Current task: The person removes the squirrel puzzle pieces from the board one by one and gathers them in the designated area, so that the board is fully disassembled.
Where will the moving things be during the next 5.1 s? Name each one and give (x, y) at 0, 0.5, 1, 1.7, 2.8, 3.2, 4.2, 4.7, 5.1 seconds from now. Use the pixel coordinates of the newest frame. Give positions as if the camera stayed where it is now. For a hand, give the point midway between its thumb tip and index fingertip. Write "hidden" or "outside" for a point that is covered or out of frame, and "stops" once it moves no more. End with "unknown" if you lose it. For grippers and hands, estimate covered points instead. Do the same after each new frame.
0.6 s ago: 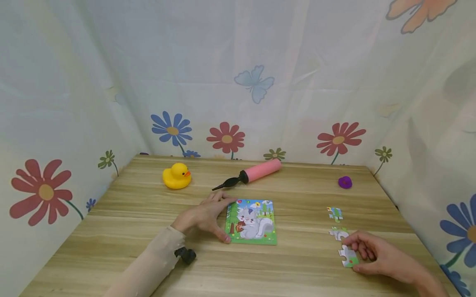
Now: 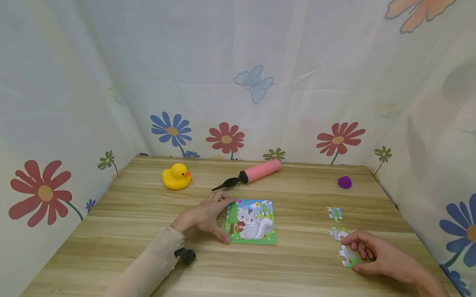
right hand: (340, 251) (340, 244) (337, 214) (293, 185) (249, 195) (248, 203) stops

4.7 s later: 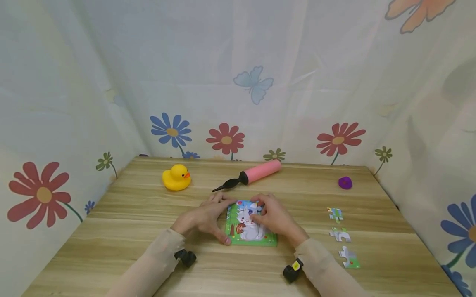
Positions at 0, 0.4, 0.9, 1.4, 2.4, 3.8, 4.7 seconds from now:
blue sky puzzle piece: (250, 206) (251, 207) (251, 207) (259, 198) (309, 192) (309, 210) (308, 210)
right hand: (246, 207) (247, 207) (247, 205) (256, 196) (302, 191) (302, 209) (302, 209)

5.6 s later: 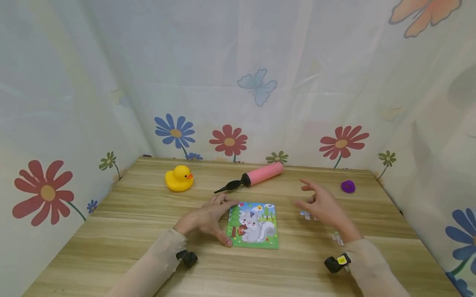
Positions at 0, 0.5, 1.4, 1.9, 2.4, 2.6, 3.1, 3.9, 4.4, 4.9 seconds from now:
squirrel face center puzzle piece: (252, 221) (252, 221) (252, 221) (252, 221) (252, 221) (252, 220) (252, 220) (252, 219) (257, 212) (274, 203)
right hand: (291, 189) (267, 188) (249, 213) (248, 221) (247, 220) (248, 220) (248, 217) (249, 215) (253, 209) (270, 200)

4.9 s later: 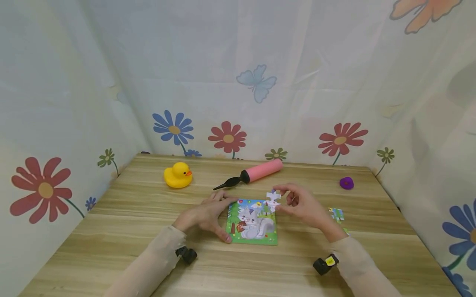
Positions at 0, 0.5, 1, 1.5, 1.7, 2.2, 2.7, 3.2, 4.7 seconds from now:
squirrel face center puzzle piece: (273, 200) (300, 199) (313, 213) (317, 227) (316, 230) stops
right hand: (269, 197) (294, 195) (308, 207) (310, 223) (310, 224) (308, 226) (308, 226) (307, 227) (274, 204)

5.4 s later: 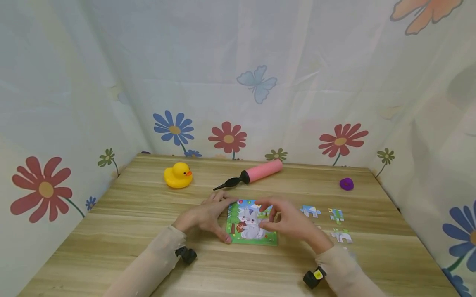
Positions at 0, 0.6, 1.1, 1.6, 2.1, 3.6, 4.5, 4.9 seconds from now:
gray squirrel body puzzle piece: (251, 232) (251, 232) (251, 232) (250, 232) (251, 232) (268, 215) (311, 216) (319, 235)
right hand: (252, 213) (246, 223) (245, 228) (244, 230) (244, 229) (262, 213) (302, 214) (310, 231)

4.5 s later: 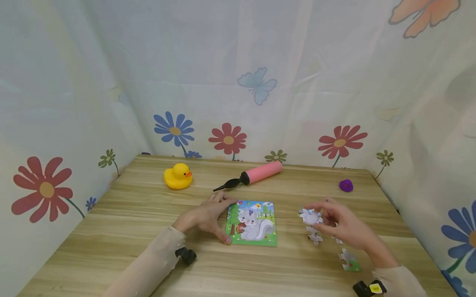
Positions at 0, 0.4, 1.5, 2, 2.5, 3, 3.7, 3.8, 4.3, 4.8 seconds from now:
gray squirrel body puzzle piece: (310, 217) (318, 236) (320, 258) (320, 258) (320, 259) (320, 260) (320, 260) (320, 260) hidden hidden
right hand: (301, 215) (309, 232) (311, 255) (311, 254) (310, 253) (306, 236) (288, 196) (283, 193) (258, 180) (241, 192)

